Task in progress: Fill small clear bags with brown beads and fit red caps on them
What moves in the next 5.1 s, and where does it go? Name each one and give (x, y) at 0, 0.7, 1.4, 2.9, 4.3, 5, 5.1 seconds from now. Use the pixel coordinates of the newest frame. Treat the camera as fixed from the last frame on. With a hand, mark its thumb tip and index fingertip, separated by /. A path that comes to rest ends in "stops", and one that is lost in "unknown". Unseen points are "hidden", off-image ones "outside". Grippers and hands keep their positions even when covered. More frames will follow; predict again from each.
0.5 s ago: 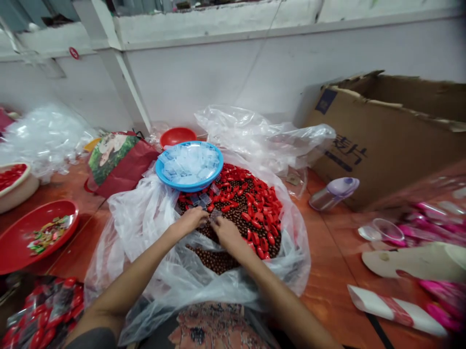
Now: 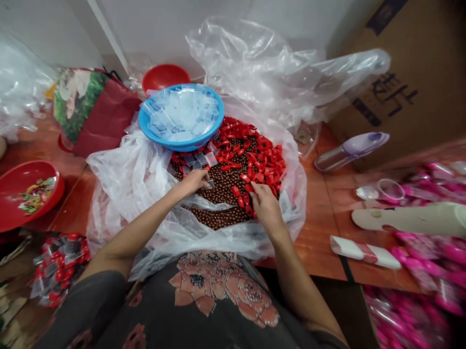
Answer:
small clear plastic container: (209, 182) (234, 184) (224, 193) (219, 200) (217, 209) (220, 214) (222, 215)
red plastic cap: (248, 188) (253, 186) (229, 188) (220, 196) (217, 203) (219, 205) (220, 206)
left hand: (209, 186)/(211, 180) (234, 189)/(234, 183) (224, 196)/(225, 190) (218, 199)/(220, 192) (217, 202)/(222, 191) (222, 204)/(228, 194) (223, 205)/(229, 194)
right hand: (252, 191)/(248, 181) (255, 191)/(253, 184) (236, 191)/(232, 179) (231, 198)/(225, 186) (232, 209)/(220, 197) (231, 206)/(229, 197) (232, 208)/(230, 198)

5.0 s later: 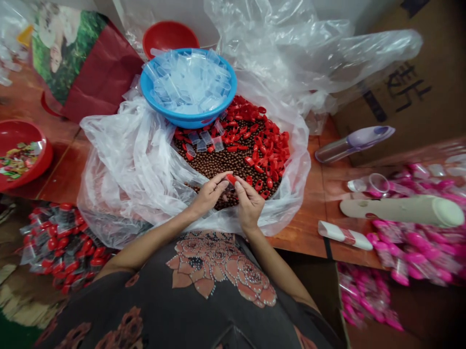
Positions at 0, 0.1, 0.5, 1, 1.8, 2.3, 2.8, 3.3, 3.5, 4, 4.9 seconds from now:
small clear plastic container: (228, 190) (230, 191) (227, 192) (225, 193) (226, 197) (217, 200) (158, 183) (111, 169) (95, 164) stops
red plastic cap: (231, 179) (232, 180) (228, 183) (225, 183) (230, 187) (218, 191) (160, 174) (111, 160) (94, 155) stops
small clear plastic container: hidden hidden hidden hidden hidden hidden (190, 150) (190, 150) (188, 156) (208, 165) (227, 167)
red plastic cap: hidden hidden hidden hidden hidden hidden hidden hidden hidden (247, 172) (251, 185)
left hand: (230, 182)/(235, 173) (230, 182)/(236, 173) (226, 186)/(232, 174) (225, 185)/(232, 172) (228, 180)/(229, 169) (221, 178)/(226, 175) (73, 148)/(73, 147) (107, 128)/(110, 124) (179, 152)/(191, 152) (211, 172)/(212, 162) (229, 174)/(232, 167)
right hand: (237, 185)/(235, 176) (238, 186)/(236, 177) (236, 190)/(234, 181) (232, 195)/(230, 183) (219, 199)/(230, 177) (210, 203)/(215, 182) (202, 174)/(194, 168) (206, 168)/(204, 171) (221, 171)/(215, 165) (244, 175)/(246, 168) (248, 185)/(247, 179)

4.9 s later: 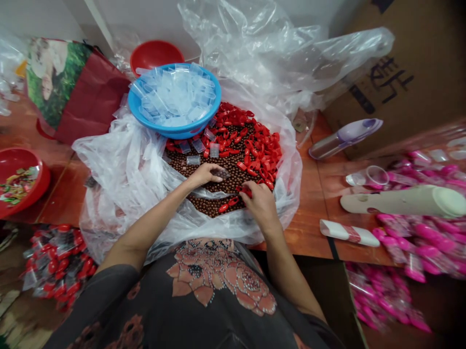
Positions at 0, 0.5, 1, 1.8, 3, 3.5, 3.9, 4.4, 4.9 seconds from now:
small clear plastic container: (221, 174) (222, 178) (224, 185) (225, 191) (219, 201) (214, 199) (209, 201) (153, 195) (98, 189)
red plastic cap: (245, 190) (241, 177) (234, 181) (230, 183) (222, 190) (213, 188) (207, 192) hidden hidden
left hand: (222, 181)/(225, 173) (224, 186)/(225, 175) (226, 192)/(227, 182) (229, 191)/(231, 181) (219, 186)/(219, 173) (206, 179)/(217, 177) (205, 183)/(213, 178) (85, 174)/(82, 175) (193, 162)/(196, 160)
right hand: (242, 191)/(241, 184) (244, 178)/(241, 171) (235, 186)/(233, 174) (234, 191)/(233, 179) (213, 207)/(216, 179) (206, 206)/(210, 183) (198, 209)/(205, 190) (227, 181)/(224, 177) (239, 169)/(240, 165)

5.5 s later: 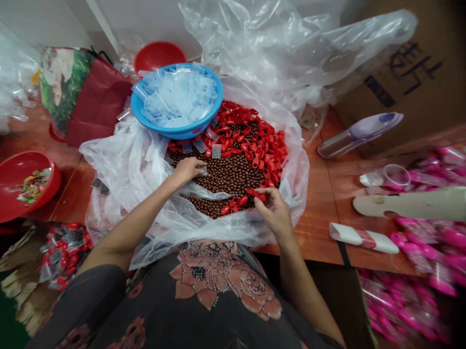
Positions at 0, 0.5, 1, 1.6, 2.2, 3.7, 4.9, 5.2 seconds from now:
small clear plastic container: (202, 171) (226, 168) (231, 171) (228, 181) (227, 189) (222, 194) (217, 203) (213, 203)
red plastic cap: (256, 195) (256, 195) (263, 184) (253, 186) (232, 182) (224, 183) (220, 193) (212, 192)
left hand: (205, 173)/(208, 165) (233, 176)/(229, 171) (233, 176)/(233, 167) (227, 184)/(227, 174) (224, 191)/(227, 181) (219, 193)/(223, 183) (210, 181)/(228, 198) (207, 180)/(219, 195)
right hand: (255, 197)/(257, 191) (253, 197)/(250, 187) (259, 191)/(265, 176) (253, 186)/(260, 173) (239, 183)/(245, 178) (235, 196)/(226, 185) (211, 209)/(216, 185) (204, 211)/(209, 180)

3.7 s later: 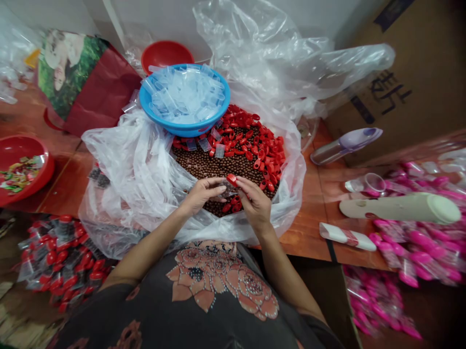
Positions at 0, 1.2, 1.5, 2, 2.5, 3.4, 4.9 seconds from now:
small clear plastic container: (229, 190) (222, 199) (219, 198) hidden hidden hidden hidden
red plastic cap: (232, 179) (226, 189) (220, 187) hidden hidden hidden hidden
small clear plastic container: hidden hidden (191, 145) (191, 145) (191, 145) (203, 149) (233, 169)
left hand: (226, 189)/(229, 180) (218, 177)/(233, 194) (216, 175)/(225, 191) (95, 168)/(100, 169) (137, 139)/(139, 134) (203, 152)/(199, 144) (235, 173)/(235, 167)
right hand: (241, 192)/(235, 181) (216, 205)/(224, 181) (210, 206)/(217, 176) (226, 188)/(223, 177) (229, 184)/(224, 179) (231, 189)/(225, 186) (251, 160)/(256, 149)

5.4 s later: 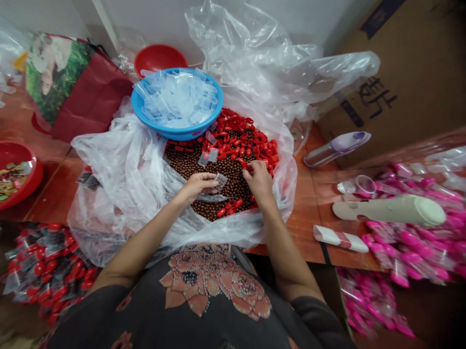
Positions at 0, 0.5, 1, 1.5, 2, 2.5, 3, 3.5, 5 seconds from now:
small clear plastic container: (220, 181) (225, 187) (227, 193) (224, 196) (213, 205) (211, 207) (194, 206) hidden hidden
red plastic cap: (244, 165) (238, 177) (224, 180) (220, 181) (212, 194) (214, 196) (196, 195) hidden hidden
small clear plastic container: (203, 159) (203, 159) (203, 159) (203, 159) (203, 159) (203, 159) (203, 159) (203, 159) (234, 175)
left hand: (219, 183)/(219, 178) (223, 189)/(223, 182) (226, 194)/(226, 186) (224, 192)/(219, 185) (215, 182)/(224, 183) (213, 183)/(221, 189) (186, 181)/(190, 177) (67, 164)/(73, 164) (232, 183)/(234, 173)
right hand: (245, 169)/(246, 166) (240, 177)/(237, 170) (231, 184)/(227, 182) (215, 201)/(225, 177) (211, 209)/(215, 189) (208, 212)/(213, 188) (200, 211)/(201, 187) (218, 198)/(214, 189) (252, 198)/(250, 187)

